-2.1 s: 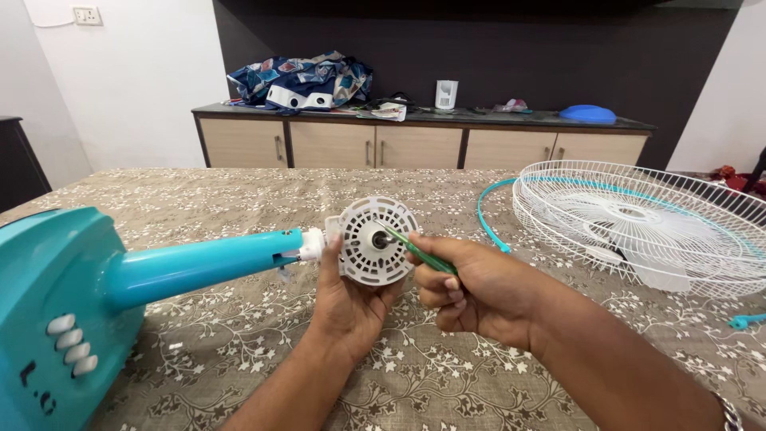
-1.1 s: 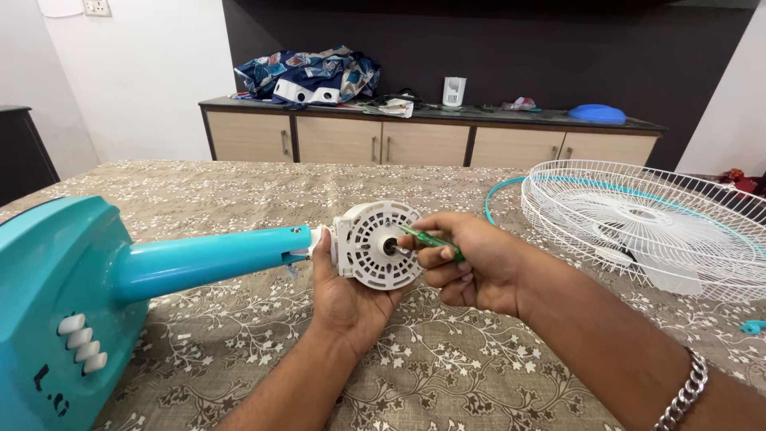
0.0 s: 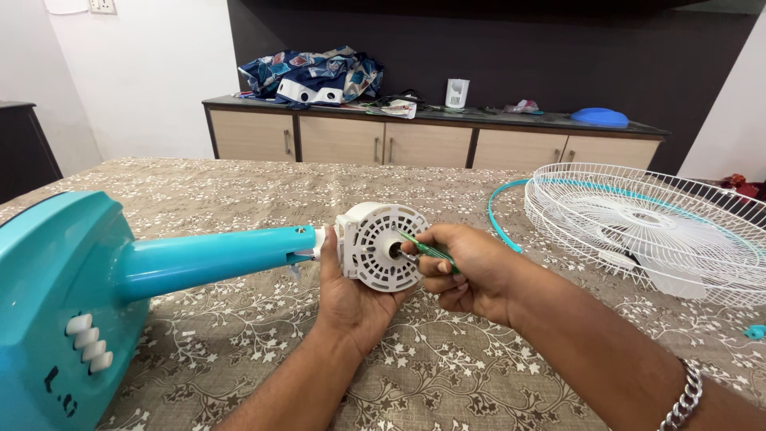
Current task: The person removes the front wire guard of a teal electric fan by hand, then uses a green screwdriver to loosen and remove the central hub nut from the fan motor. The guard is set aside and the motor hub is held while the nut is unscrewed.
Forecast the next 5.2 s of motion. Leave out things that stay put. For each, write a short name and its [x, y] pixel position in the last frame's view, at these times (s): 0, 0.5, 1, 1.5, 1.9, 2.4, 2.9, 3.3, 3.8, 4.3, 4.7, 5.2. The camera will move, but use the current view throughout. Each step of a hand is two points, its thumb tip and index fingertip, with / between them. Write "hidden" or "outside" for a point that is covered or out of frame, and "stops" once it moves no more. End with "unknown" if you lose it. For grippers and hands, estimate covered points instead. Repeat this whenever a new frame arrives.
left hand: [321, 229]/[384, 220] [331, 229]/[386, 221] [317, 232]/[383, 224] [330, 231]/[389, 225] [340, 232]/[394, 227] [342, 231]/[392, 224] [341, 229]/[394, 223] [338, 231]/[392, 224] [332, 231]/[390, 225] stops
right hand: [427, 240]/[406, 252] [429, 237]/[410, 250] [426, 248]/[405, 247] [420, 243]/[405, 252] [410, 238]/[421, 249] [416, 228]/[422, 224] [418, 227]/[421, 222] [418, 248]/[421, 242] [433, 245]/[442, 264] [428, 226]/[417, 250] [422, 229]/[414, 252] [421, 231]/[414, 253]

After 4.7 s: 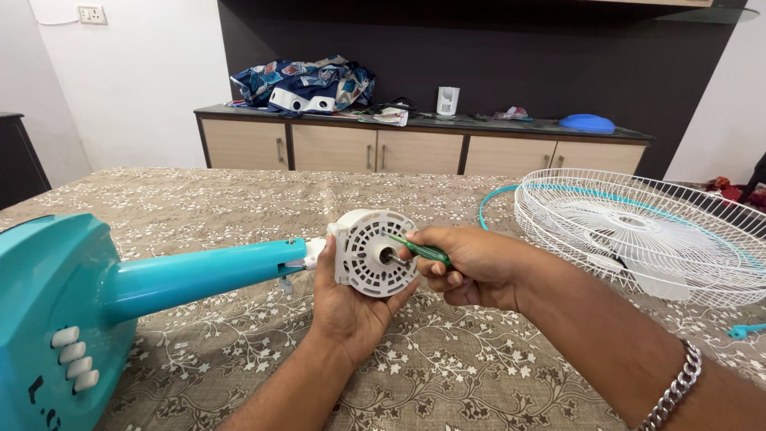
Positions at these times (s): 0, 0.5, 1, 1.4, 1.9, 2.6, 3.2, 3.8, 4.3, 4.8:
green-handled screwdriver: [419, 249] [419, 250] [419, 250] [414, 240] hidden hidden [401, 238] [418, 251] [420, 250] [424, 241]
right hand: [414, 235]/[406, 258] [413, 237]/[406, 259] [413, 239]/[403, 258] [412, 233]/[392, 256] [408, 233]/[422, 236] [400, 237]/[418, 238] [404, 247]/[420, 248] [404, 251]/[421, 269] [410, 235]/[413, 257] [411, 249]/[423, 254]

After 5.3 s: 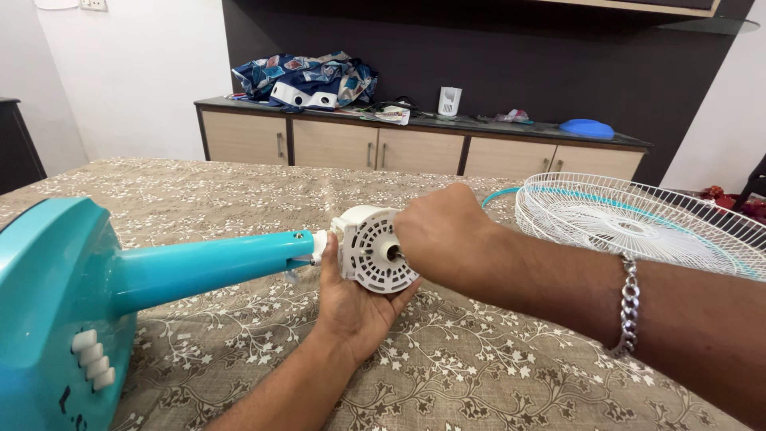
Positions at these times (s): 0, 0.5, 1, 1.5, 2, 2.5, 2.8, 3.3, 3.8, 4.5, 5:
green-handled screwdriver: [435, 232] [440, 223] [431, 254] [435, 255] [436, 253] [431, 254] [433, 251] [437, 246] [441, 241] [429, 252] [429, 250]
right hand: [421, 247]/[429, 247] [433, 204]/[420, 232] [426, 242]/[403, 251] [423, 247]/[413, 244] [421, 240]/[417, 243] [407, 239]/[411, 251] [404, 242]/[410, 250] [408, 242]/[402, 234] [428, 226]/[419, 245] [411, 238]/[408, 250] [405, 236]/[400, 261]

